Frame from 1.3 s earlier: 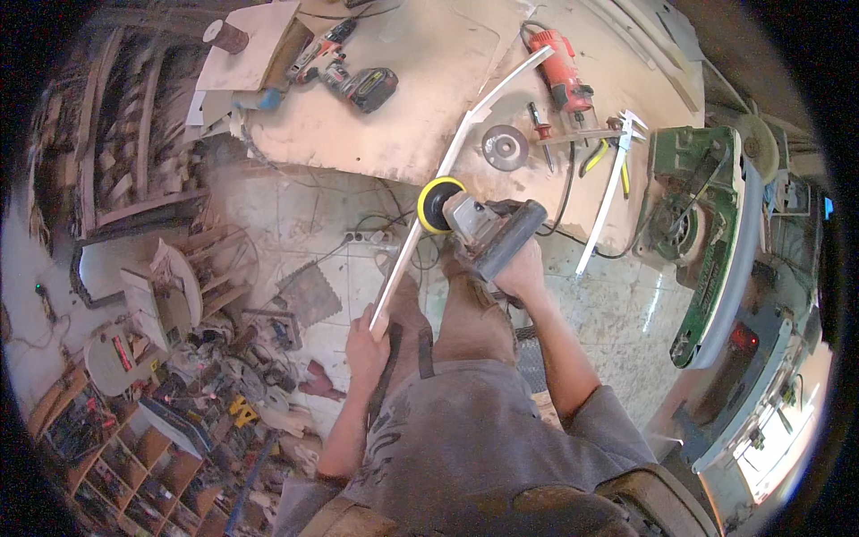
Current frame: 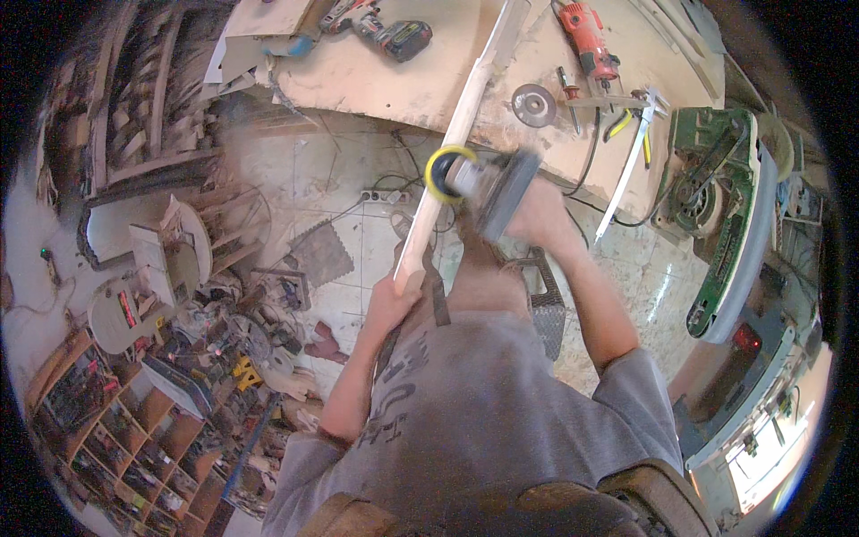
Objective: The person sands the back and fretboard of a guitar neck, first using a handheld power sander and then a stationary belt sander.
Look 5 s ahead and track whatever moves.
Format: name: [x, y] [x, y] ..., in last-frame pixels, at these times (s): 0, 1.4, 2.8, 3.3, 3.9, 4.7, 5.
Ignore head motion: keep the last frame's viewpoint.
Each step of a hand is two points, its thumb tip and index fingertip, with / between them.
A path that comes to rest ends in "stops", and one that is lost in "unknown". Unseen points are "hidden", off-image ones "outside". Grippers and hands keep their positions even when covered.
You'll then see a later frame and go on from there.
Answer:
wooden guitar neck: [454, 145] [433, 171] [440, 161] [451, 148] [442, 161] [437, 161] [432, 175]
red handheld power sander with yellow disc: [486, 191] [456, 225] [440, 218] [426, 224] [446, 222] [444, 218] [529, 171]
right hand: [485, 208]/[499, 189] [467, 248]/[490, 225] [464, 245]/[475, 210] [456, 245]/[469, 212] [465, 246]/[479, 207] [466, 235]/[479, 199] [510, 192]/[521, 168]

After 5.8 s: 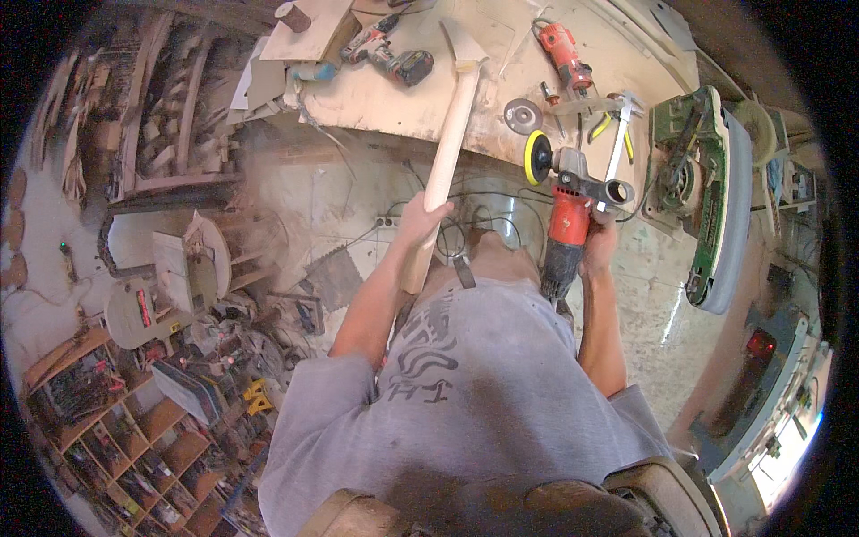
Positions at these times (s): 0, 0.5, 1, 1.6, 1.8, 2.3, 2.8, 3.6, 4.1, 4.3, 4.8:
wooden guitar neck: [447, 158] [425, 139] [392, 149] [337, 139] [324, 131] [253, 163] [229, 187] [233, 175] [251, 162] [252, 159] [237, 174]
red handheld power sander with yellow disc: [570, 215] [563, 213] [515, 259] [490, 186] [490, 119] [489, 57] [493, 56] [495, 54] [492, 59] [495, 60] [499, 57]
left hand: [449, 203]/[432, 200] [415, 210]/[426, 205] [365, 262]/[376, 223] [350, 201]/[336, 189] [347, 188]/[328, 178] [296, 167]/[284, 168] [247, 183]/[257, 181] [241, 189]/[271, 179] [277, 166]/[281, 182] [278, 166]/[282, 179] [256, 189]/[277, 188]
right hand: [598, 205]/[576, 192] [589, 198]/[571, 190] [533, 241]/[531, 224] [509, 178]/[506, 167] [503, 110]/[502, 107] [487, 43]/[493, 44] [486, 43]/[492, 44] [492, 43]/[493, 45] [487, 45]/[488, 42] [490, 47]/[498, 44] [506, 75]/[519, 74]

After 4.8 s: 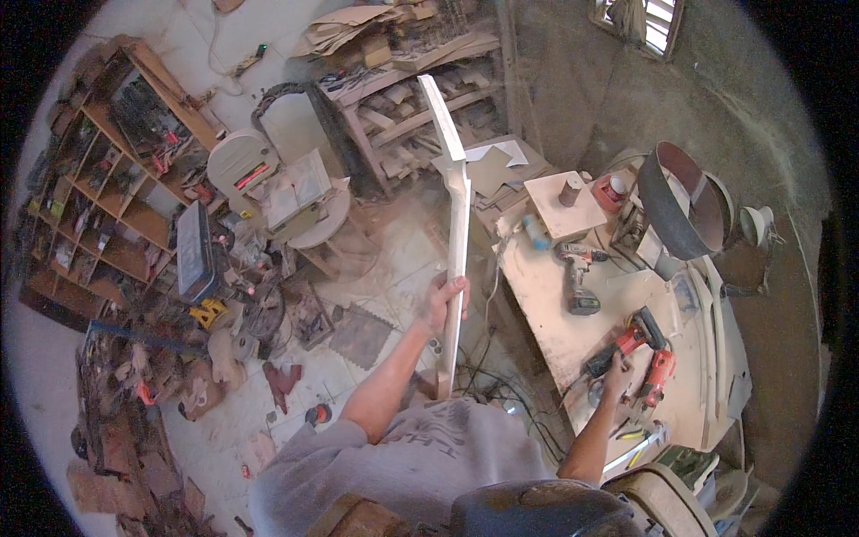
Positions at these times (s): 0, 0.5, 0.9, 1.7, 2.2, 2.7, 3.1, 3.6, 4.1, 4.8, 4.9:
wooden guitar neck: [458, 248] [468, 259] [484, 302] [347, 321] [358, 334] [447, 379] [512, 423] [585, 447] [600, 508] [647, 495] [656, 503]
left hand: [460, 276]/[462, 287] [456, 282]/[459, 295] [473, 322]/[471, 329] [363, 347]/[358, 342] [374, 362]/[370, 350] [446, 409]/[443, 395] [495, 453]/[497, 438] [547, 472]/[560, 462] [550, 520]/[564, 509] [607, 521]/[624, 512] [619, 529]/[636, 518]
right hand: [615, 354]/[621, 359] [498, 474]/[498, 478] [418, 501]/[417, 508] [424, 522]/[421, 525] [441, 506]/[441, 506] [379, 518]/[376, 522] [399, 514]/[397, 514] [375, 498]/[369, 497] [375, 480]/[367, 477] outside/[430, 536] outside

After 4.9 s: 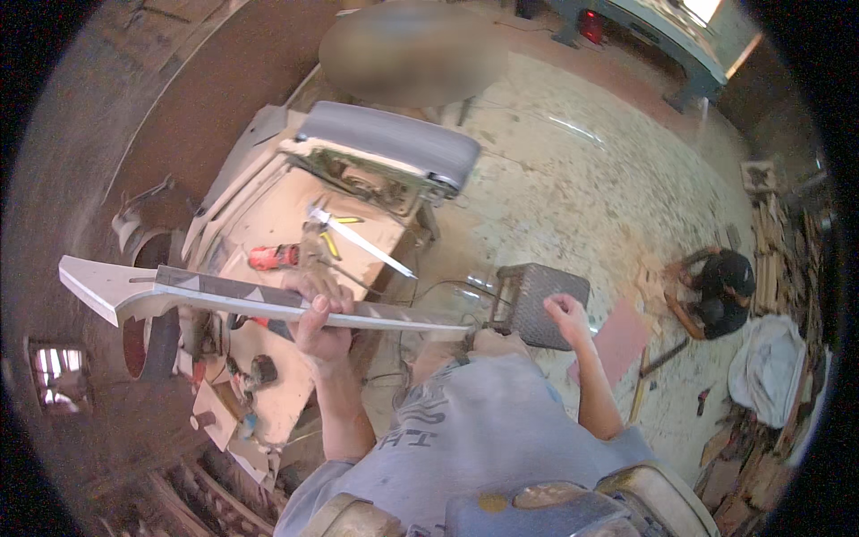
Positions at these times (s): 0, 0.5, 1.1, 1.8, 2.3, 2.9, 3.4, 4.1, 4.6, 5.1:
wooden guitar neck: [266, 303] [276, 249] [347, 157] [357, 135] [336, 159] [343, 156] [376, 107] [338, 165] [343, 161] [378, 106]
left hand: [319, 304]/[304, 288] [252, 240]/[272, 221] [297, 175]/[301, 186] [313, 186]/[312, 203] [285, 246]/[285, 259] [303, 239]/[288, 238] [345, 161]/[325, 163] [300, 258]/[291, 254] [304, 249]/[296, 243] [341, 167]/[325, 169]
right hand: [546, 305]/[546, 303] [467, 265]/[458, 233] [446, 73]/[423, 61] [429, 62]/[406, 53] [405, 76]/[379, 71] [416, 71]/[394, 61] [437, 44]/[426, 27] [400, 66]/[381, 59] [413, 67]/[393, 57] [440, 42]/[430, 26]

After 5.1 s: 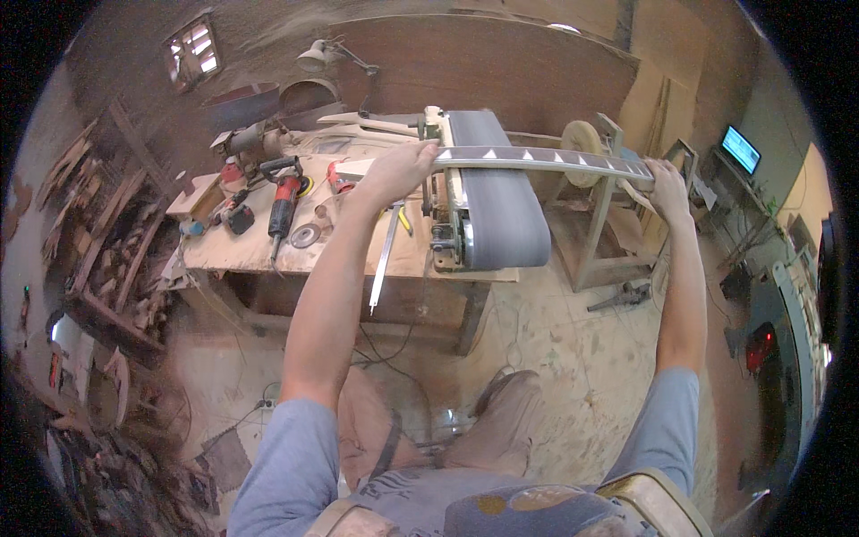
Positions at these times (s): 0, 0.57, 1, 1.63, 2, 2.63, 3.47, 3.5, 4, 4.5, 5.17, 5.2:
wooden guitar neck: [526, 158] [426, 153] [413, 153] [530, 158] [507, 152] [454, 149] [420, 154] [425, 155] [525, 158] [447, 151] [440, 155] [446, 152]
left hand: [430, 149]/[426, 146] [311, 165]/[320, 163] [292, 167]/[303, 169] [445, 145]/[439, 141] [418, 148]/[414, 146] [347, 156]/[349, 155] [302, 168]/[309, 167] [306, 167]/[314, 166] [430, 157]/[426, 158] [343, 163]/[342, 163] [319, 168]/[320, 168] [326, 166]/[327, 166]
right hand: [640, 183]/[644, 160] [576, 159]/[565, 135] [565, 163]/[553, 138] [651, 189]/[651, 163] [634, 176]/[630, 149] [596, 156]/[586, 136] [575, 169]/[562, 141] [578, 169]/[566, 141] [640, 185]/[644, 157] [594, 160]/[585, 136] [585, 170]/[576, 141] [590, 171]/[581, 143]

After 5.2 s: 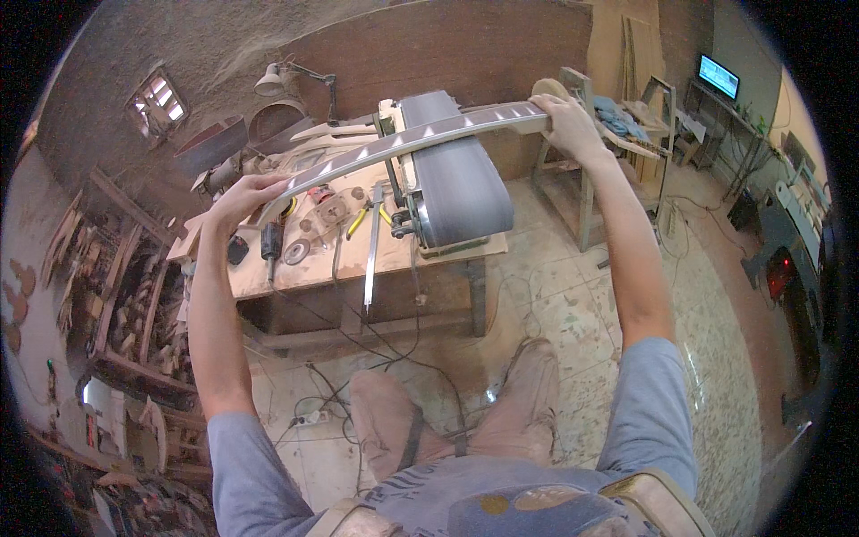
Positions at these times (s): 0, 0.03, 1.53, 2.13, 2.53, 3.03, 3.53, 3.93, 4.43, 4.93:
wooden guitar neck: [396, 145] [401, 140] [370, 151] [467, 127] [492, 123] [467, 125] [427, 129] [407, 135] [377, 144] [368, 148]
left hand: [285, 187]/[288, 186] [290, 183]/[293, 183] [265, 193]/[272, 191] [368, 148]/[368, 149] [401, 140]/[398, 141] [371, 147]/[373, 145] [331, 159]/[334, 159] [307, 170]/[311, 170] [276, 184]/[283, 181] [264, 188]/[272, 185]
right hand: [549, 124]/[532, 97] [555, 124]/[538, 97] [529, 124]/[509, 98] [612, 131]/[603, 101] [620, 124]/[615, 96] [606, 119]/[595, 93] [583, 108]/[567, 89] [555, 106]/[543, 91] [530, 109]/[519, 97] [520, 112]/[512, 101]

